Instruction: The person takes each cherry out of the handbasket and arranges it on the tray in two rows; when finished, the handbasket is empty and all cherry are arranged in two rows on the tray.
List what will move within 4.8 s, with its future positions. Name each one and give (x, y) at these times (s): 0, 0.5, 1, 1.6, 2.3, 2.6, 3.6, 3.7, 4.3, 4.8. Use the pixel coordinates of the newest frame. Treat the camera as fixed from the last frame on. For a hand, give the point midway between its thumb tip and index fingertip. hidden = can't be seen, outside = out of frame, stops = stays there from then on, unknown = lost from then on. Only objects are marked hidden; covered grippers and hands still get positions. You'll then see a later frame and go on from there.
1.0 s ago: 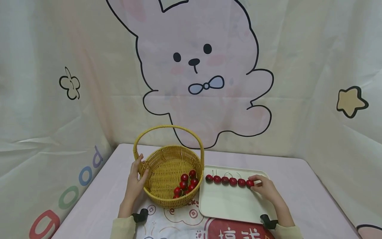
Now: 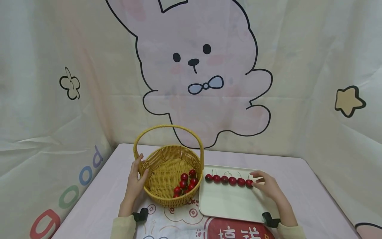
right hand: (255, 181) (248, 178) (227, 180) (197, 185) (180, 188) (179, 189) (178, 194) (178, 194) (177, 194) (174, 188)

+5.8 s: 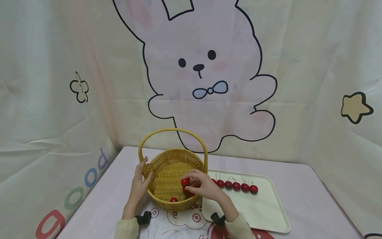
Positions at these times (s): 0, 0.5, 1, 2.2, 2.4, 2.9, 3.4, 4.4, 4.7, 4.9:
red cherry: (185, 182) (196, 181) (209, 180) (239, 179) (245, 179) (257, 180) (263, 187) (261, 189) stops
right hand: (187, 185) (197, 184) (210, 182) (243, 182) (248, 181) (260, 182) (266, 189) stops

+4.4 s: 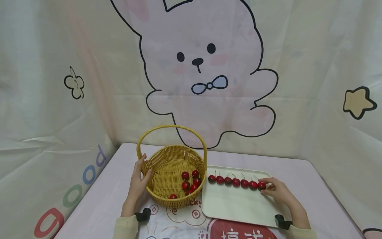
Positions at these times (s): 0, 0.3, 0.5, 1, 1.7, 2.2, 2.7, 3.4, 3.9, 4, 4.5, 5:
right hand: (263, 189) (264, 188) (264, 188) (264, 180) (248, 178) (227, 181) (207, 182) (184, 186) (174, 194) (173, 195) (173, 198) (172, 199)

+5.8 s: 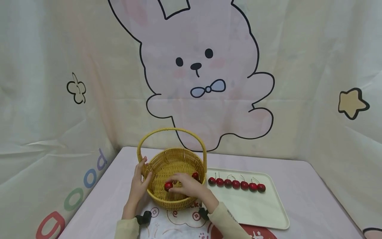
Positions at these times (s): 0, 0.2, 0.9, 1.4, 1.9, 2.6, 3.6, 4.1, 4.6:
red cherry: (168, 186) (170, 182) (181, 177) (188, 175) (201, 172) (222, 174) (250, 174) (254, 175) (258, 184)
right hand: (169, 187) (170, 184) (181, 179) (189, 178) (203, 175) (225, 177) (253, 176) (258, 177) (261, 186)

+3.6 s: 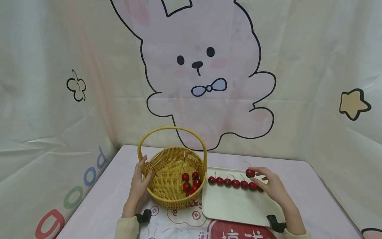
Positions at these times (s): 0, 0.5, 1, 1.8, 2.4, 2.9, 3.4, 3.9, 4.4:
red cherry: (250, 173) (254, 175) (259, 183) (266, 201) stops
right hand: (253, 175) (258, 177) (262, 185) (268, 205) (268, 207) (270, 206) (269, 201) (256, 194) (234, 189)

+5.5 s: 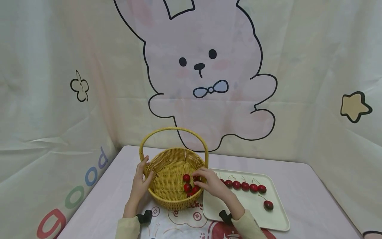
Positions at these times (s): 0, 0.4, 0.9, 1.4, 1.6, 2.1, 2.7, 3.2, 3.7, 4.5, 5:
red cherry: (186, 178) (186, 178) (186, 178) (186, 177) (186, 176) (186, 174) (187, 174) (186, 176) (191, 181) (214, 184) (222, 185)
right hand: (195, 181) (190, 179) (187, 179) (186, 180) (185, 179) (185, 177) (184, 176) (184, 178) (191, 183) (215, 186) (224, 188)

